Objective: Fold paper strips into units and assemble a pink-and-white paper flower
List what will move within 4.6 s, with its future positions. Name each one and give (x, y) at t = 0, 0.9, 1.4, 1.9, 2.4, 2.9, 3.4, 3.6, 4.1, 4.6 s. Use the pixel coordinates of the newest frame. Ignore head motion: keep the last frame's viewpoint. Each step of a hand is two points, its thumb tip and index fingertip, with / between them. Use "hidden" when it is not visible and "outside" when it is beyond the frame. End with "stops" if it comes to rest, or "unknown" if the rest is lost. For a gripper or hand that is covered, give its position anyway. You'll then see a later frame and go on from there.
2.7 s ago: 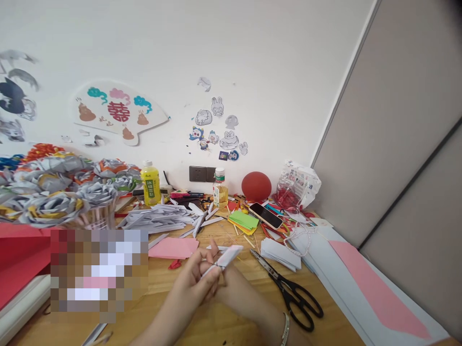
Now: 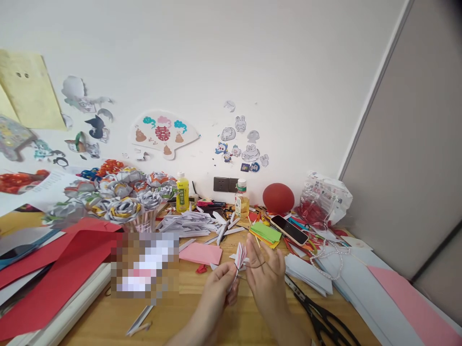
bundle of folded pink-and-white paper units: (238, 265) (246, 291) (251, 289) (246, 280) (247, 271) (246, 284) stops
black elastic band: (245, 267) (247, 289) (253, 288) (249, 279) (245, 272) (245, 288) stops
left hand: (241, 263)/(238, 275) (250, 301)/(245, 289) (253, 297)/(242, 289) (248, 282)/(241, 281) (242, 271)/(241, 275) (250, 272)/(251, 289) (250, 273)/(250, 297) (249, 278)/(246, 295) (250, 275)/(245, 296) (248, 273)/(242, 292)
right hand: (253, 262)/(247, 240) (250, 294)/(252, 300) (252, 310)/(254, 303) (252, 294)/(250, 290) (245, 290)/(244, 266) (248, 277)/(235, 270) (250, 270)/(233, 268) stops

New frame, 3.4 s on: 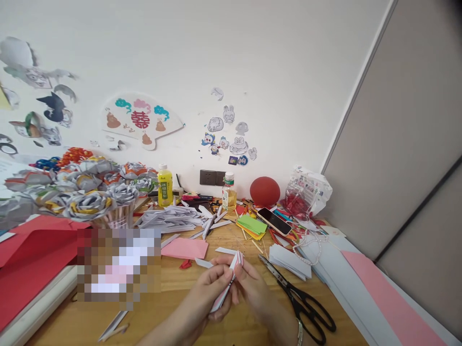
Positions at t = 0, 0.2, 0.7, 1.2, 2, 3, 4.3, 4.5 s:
bundle of folded pink-and-white paper units: (228, 282) (227, 284) (228, 280) (228, 281) (227, 280) (231, 272) (227, 264) (231, 264)
black elastic band: (231, 282) (230, 284) (231, 281) (229, 282) (227, 283) (231, 273) (225, 266) hidden
left hand: (235, 267)/(234, 290) (233, 272)/(230, 289) (234, 269)/(229, 290) (233, 268)/(226, 286) (231, 269)/(226, 282) (233, 267)/(227, 284) (229, 263)/(219, 278) (225, 266)/(226, 275)
right hand: (235, 264)/(218, 263) (239, 265)/(222, 266) (239, 264)/(220, 264) (238, 263)/(221, 263) (236, 265)/(223, 265) (236, 268)/(228, 264) (233, 261)/(229, 260) (232, 259)/(231, 264)

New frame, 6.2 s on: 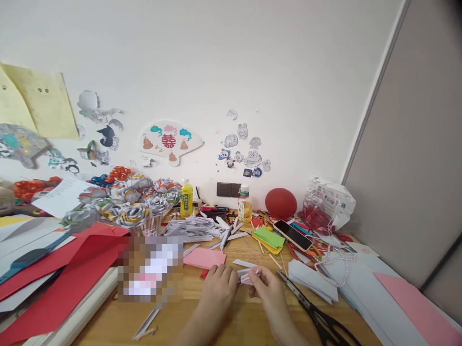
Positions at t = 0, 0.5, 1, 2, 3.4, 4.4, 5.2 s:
bundle of folded pink-and-white paper units: (245, 277) (248, 277) (249, 278) (248, 280) (242, 287) (244, 288) (244, 284)
left hand: (234, 276)/(236, 284) (237, 277)/(237, 284) (245, 285)/(242, 289) (249, 287)/(249, 256) (241, 299)/(242, 260) (245, 307)/(249, 265) (243, 289)/(249, 283)
right hand: (248, 270)/(249, 277) (247, 270)/(249, 277) (247, 272)/(249, 281) (251, 284)/(251, 264) (245, 308)/(242, 276) (253, 294)/(250, 287) (249, 295)/(249, 285)

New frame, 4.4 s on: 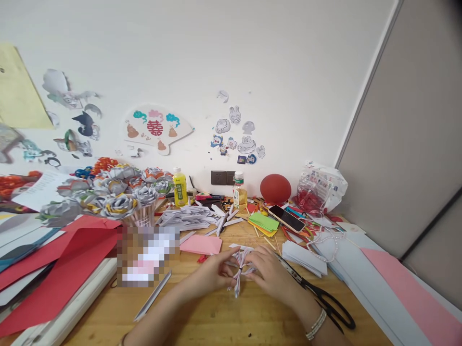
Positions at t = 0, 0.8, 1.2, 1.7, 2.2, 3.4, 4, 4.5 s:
bundle of folded pink-and-white paper units: (239, 269) (239, 266) (241, 271) (242, 271) (241, 269) (241, 258) (240, 258) (244, 263)
left hand: (240, 286)/(243, 249) (238, 270)/(244, 265) (237, 269)/(238, 273) (243, 276)/(240, 274) (238, 266)/(238, 278) (238, 266)/(243, 257) (239, 262)/(239, 255) (241, 268)/(246, 266)
right hand: (248, 274)/(245, 268) (244, 275)/(244, 267) (243, 275)/(243, 269) (243, 273)/(242, 273) (243, 270)/(245, 277) (248, 252)/(244, 262) (243, 260)/(239, 259) (250, 249)/(247, 259)

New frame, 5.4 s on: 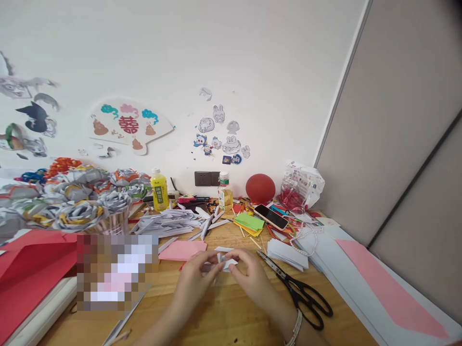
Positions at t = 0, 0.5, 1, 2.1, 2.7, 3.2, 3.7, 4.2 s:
left hand: (223, 263)/(223, 260) (220, 253)/(212, 258) (219, 252)/(212, 259) (221, 266)/(223, 249) (226, 265)/(223, 265) (223, 258)/(210, 252) (226, 262)/(219, 257) (224, 263)/(217, 262)
right hand: (231, 266)/(224, 259) (232, 257)/(226, 254) (228, 261)/(225, 272) (227, 268)/(224, 263) (228, 261)/(228, 255) (228, 264)/(234, 264) (229, 263)/(228, 263) (230, 272)/(223, 272)

